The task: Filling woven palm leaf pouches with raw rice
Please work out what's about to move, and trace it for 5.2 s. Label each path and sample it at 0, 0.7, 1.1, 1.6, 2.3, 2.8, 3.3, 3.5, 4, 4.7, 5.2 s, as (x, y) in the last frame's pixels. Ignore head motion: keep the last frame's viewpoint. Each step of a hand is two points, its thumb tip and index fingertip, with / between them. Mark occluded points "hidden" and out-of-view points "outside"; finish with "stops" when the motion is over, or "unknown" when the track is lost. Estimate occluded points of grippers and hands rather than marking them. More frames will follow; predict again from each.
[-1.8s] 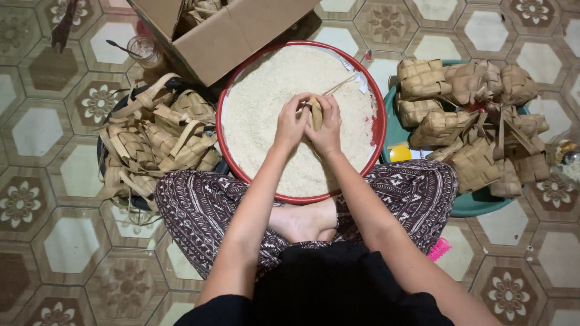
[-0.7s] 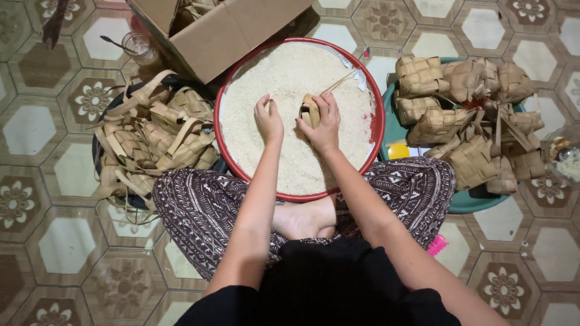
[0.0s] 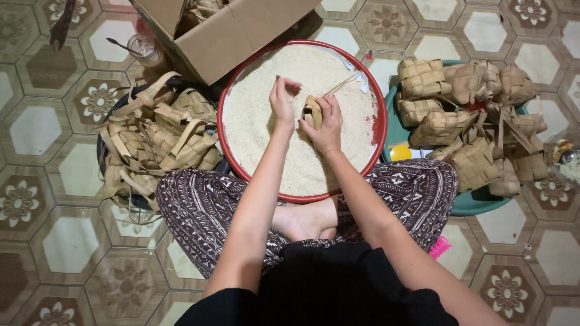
left hand: (279, 77)/(295, 85) (278, 102)/(281, 102) (262, 93)/(278, 94) (299, 73)/(315, 83) (271, 100)/(283, 101) (296, 75)/(308, 80) (281, 105)/(286, 106) (271, 101)/(282, 101) (295, 77)/(309, 85) (273, 105)/(282, 104) (298, 72)/(310, 80)

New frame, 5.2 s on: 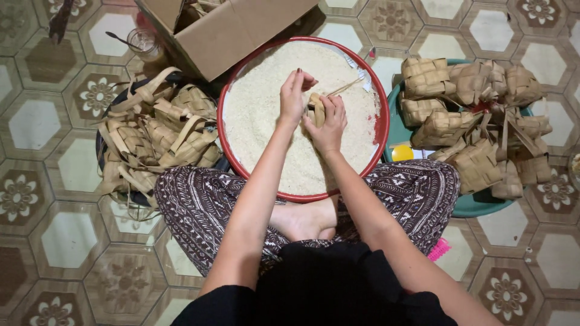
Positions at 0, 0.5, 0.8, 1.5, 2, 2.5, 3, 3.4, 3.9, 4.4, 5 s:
left hand: (300, 69)/(313, 77) (286, 106)/(287, 102) (276, 106)/(284, 105) (285, 93)/(285, 92) (276, 89)/(288, 88) (299, 87)/(303, 87) (279, 102)/(288, 103) (300, 77)/(312, 85) (287, 103)/(288, 105) (278, 92)/(292, 96) (280, 93)/(289, 89)

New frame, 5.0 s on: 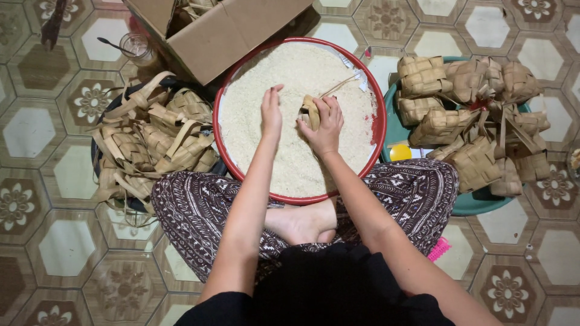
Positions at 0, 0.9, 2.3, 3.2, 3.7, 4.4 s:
left hand: (275, 91)/(284, 87) (275, 80)/(289, 85) (283, 81)/(300, 88) (270, 101)/(278, 104) (285, 74)/(301, 78) (271, 102)/(276, 102)

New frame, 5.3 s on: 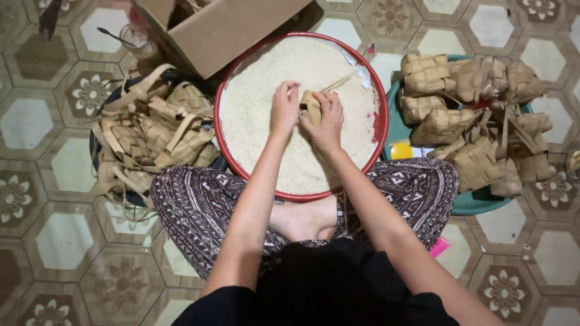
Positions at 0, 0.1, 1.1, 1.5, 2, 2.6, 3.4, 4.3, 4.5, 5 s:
woven palm leaf pouch: (314, 108) (312, 109) (330, 119) (318, 112) (314, 110) stops
left hand: (293, 87)/(300, 87) (294, 98)/(298, 95) (302, 114)/(308, 95) (295, 115)/(298, 103) (295, 114)/(298, 105) (295, 114)/(298, 105) (294, 114)/(297, 105) (306, 105)/(312, 98) (311, 108)/(317, 103) (297, 106)/(294, 97)
right hand: (301, 119)/(315, 95) (300, 117)/(312, 94) (279, 125)/(279, 114) (298, 124)/(309, 97) (301, 122)/(312, 96) (297, 122)/(315, 96) (298, 121)/(312, 96) (297, 118)/(308, 89) (304, 116)/(312, 94) (299, 119)/(312, 94)

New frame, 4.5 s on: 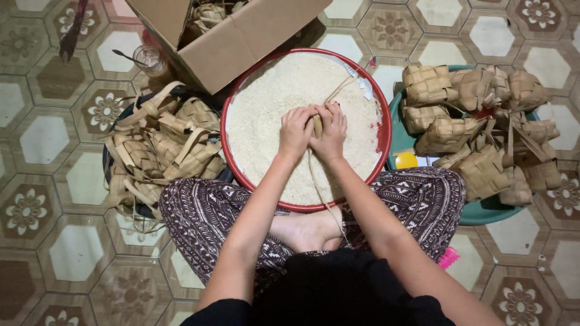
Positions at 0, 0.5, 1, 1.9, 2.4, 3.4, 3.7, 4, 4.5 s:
left hand: (313, 119)/(319, 114) (299, 118)/(296, 109) (271, 115)/(278, 114) (285, 113)/(287, 104) (272, 119)/(276, 115) (284, 104)/(292, 105) (275, 117)/(283, 111) (274, 116)/(283, 110) (282, 98)/(293, 96)

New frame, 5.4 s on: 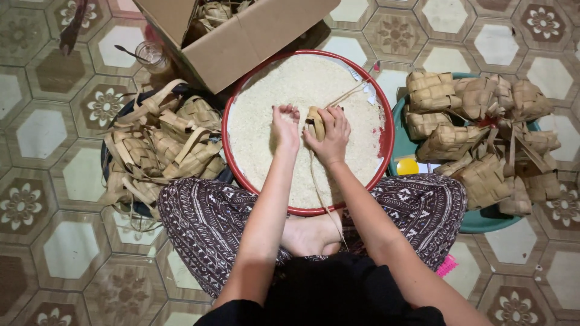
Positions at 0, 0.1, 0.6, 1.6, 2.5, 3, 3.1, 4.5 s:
left hand: (272, 107)/(284, 109) (279, 95)/(295, 99) (285, 100)/(297, 98) (283, 87)/(301, 96) (283, 127)/(283, 125) (280, 95)/(296, 103) (282, 92)/(298, 100) (262, 142)/(257, 124)

